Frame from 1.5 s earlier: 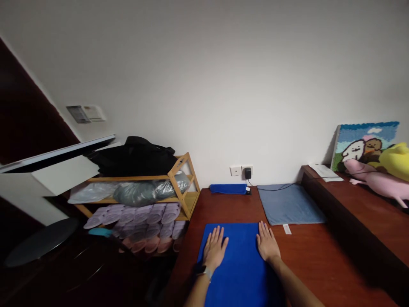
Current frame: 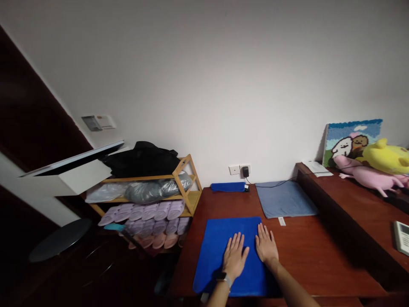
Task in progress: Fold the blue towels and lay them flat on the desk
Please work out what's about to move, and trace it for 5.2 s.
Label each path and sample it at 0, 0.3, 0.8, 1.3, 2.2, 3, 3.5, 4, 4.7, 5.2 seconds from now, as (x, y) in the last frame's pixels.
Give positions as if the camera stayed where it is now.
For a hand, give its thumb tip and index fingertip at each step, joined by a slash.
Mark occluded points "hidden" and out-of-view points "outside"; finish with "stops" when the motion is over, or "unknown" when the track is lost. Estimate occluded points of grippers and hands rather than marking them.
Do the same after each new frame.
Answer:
left hand: (245, 249)/(243, 235) (218, 250)/(213, 237) (217, 249)/(214, 236) (258, 263)/(257, 247) (210, 271)/(206, 256) (254, 268)/(252, 251) (213, 283)/(209, 264) (220, 273)/(215, 255) (213, 246)/(208, 234) (213, 246)/(207, 234)
right hand: (257, 237)/(258, 226) (256, 236)/(258, 225) (257, 262)/(260, 247) (259, 264)/(258, 247) (258, 271)/(260, 255) (258, 276)/(258, 260) (258, 277)/(260, 260) (257, 251)/(259, 237) (256, 249)/(259, 237) (252, 228)/(255, 218)

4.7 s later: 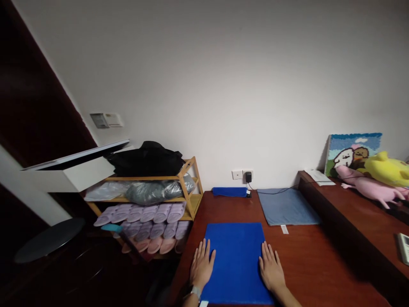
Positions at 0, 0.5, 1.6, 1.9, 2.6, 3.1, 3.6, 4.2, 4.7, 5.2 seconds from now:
left hand: (215, 251)/(210, 239) (215, 251)/(208, 239) (221, 230)/(215, 220) (257, 234)/(255, 222) (216, 236)/(211, 226) (246, 242)/(243, 228) (218, 253)/(212, 240) (219, 252)/(214, 239) (242, 267)/(238, 249) (211, 270)/(206, 254)
right hand: (260, 256)/(262, 243) (255, 234)/(258, 224) (256, 233)/(258, 224) (258, 235)/(258, 224) (257, 238)/(259, 228) (257, 245)/(259, 234) (256, 245)/(259, 234) (259, 264)/(261, 249) (260, 264)/(261, 249) (260, 272)/(261, 255)

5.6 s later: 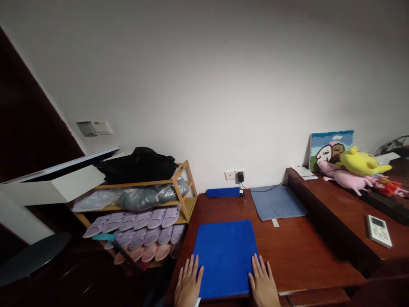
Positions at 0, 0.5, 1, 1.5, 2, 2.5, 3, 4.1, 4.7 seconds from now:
royal blue towel: (226, 255) (226, 255) (226, 255) (226, 255) (220, 265) outside outside (289, 240) (289, 240)
light grey-blue towel: (277, 202) (277, 200) (283, 222) (292, 249) (292, 249) (292, 249) (292, 249) hidden hidden
right hand: (249, 273)/(249, 257) (272, 218)/(271, 211) (272, 253)/(272, 240) (260, 300)/(251, 280) (262, 303)/(249, 296) (295, 279)/(276, 268) (345, 243)/(331, 238) (334, 270)/(326, 265) (270, 253)/(271, 239)

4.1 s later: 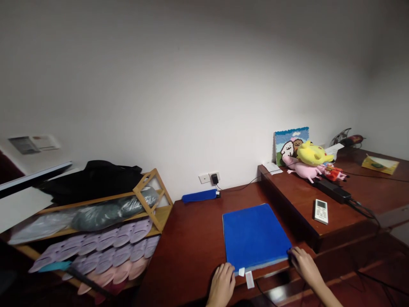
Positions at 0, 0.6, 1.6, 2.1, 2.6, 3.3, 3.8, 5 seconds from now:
royal blue towel: (254, 236) (256, 236) (250, 204) stops
royal blue towel: (199, 196) (199, 196) (199, 196) (196, 209) (187, 253) (187, 263) (184, 295) outside
left hand: (230, 272)/(235, 271) (177, 263)/(178, 253) (172, 271)/(174, 259) (172, 270)/(174, 258) (188, 287)/(193, 280) outside outside outside
right hand: (292, 255)/(287, 253) (239, 251)/(241, 238) (214, 208)/(213, 202) (197, 231)/(201, 222) outside/(195, 299) outside outside (316, 258)/(316, 256)

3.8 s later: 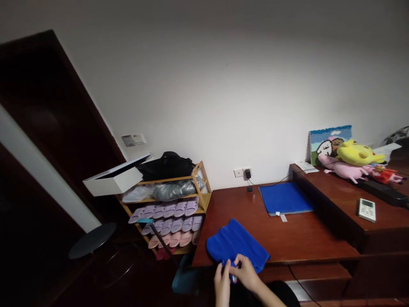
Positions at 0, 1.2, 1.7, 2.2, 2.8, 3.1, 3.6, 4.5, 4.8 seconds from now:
royal blue towel: (284, 198) (284, 198) (284, 198) (284, 198) (284, 198) (284, 198) (279, 191) stops
royal blue towel: (236, 246) (267, 269) (257, 209) (259, 237) (257, 234) (252, 224) stops
left hand: (231, 259)/(231, 260) (184, 251)/(182, 250) (186, 207)/(182, 206) (203, 248)/(199, 251) (206, 246)/(205, 243) (216, 226)/(215, 221) (215, 226)/(214, 219) (217, 221)/(215, 215) unknown
right hand: (227, 265)/(237, 266) (357, 242)/(357, 241) (330, 188)/(333, 190) (325, 251)/(328, 255) (312, 231)/(311, 230) (278, 204)/(278, 201) (275, 198)/(276, 194) (292, 213)/(292, 207) (269, 213)/(270, 206)

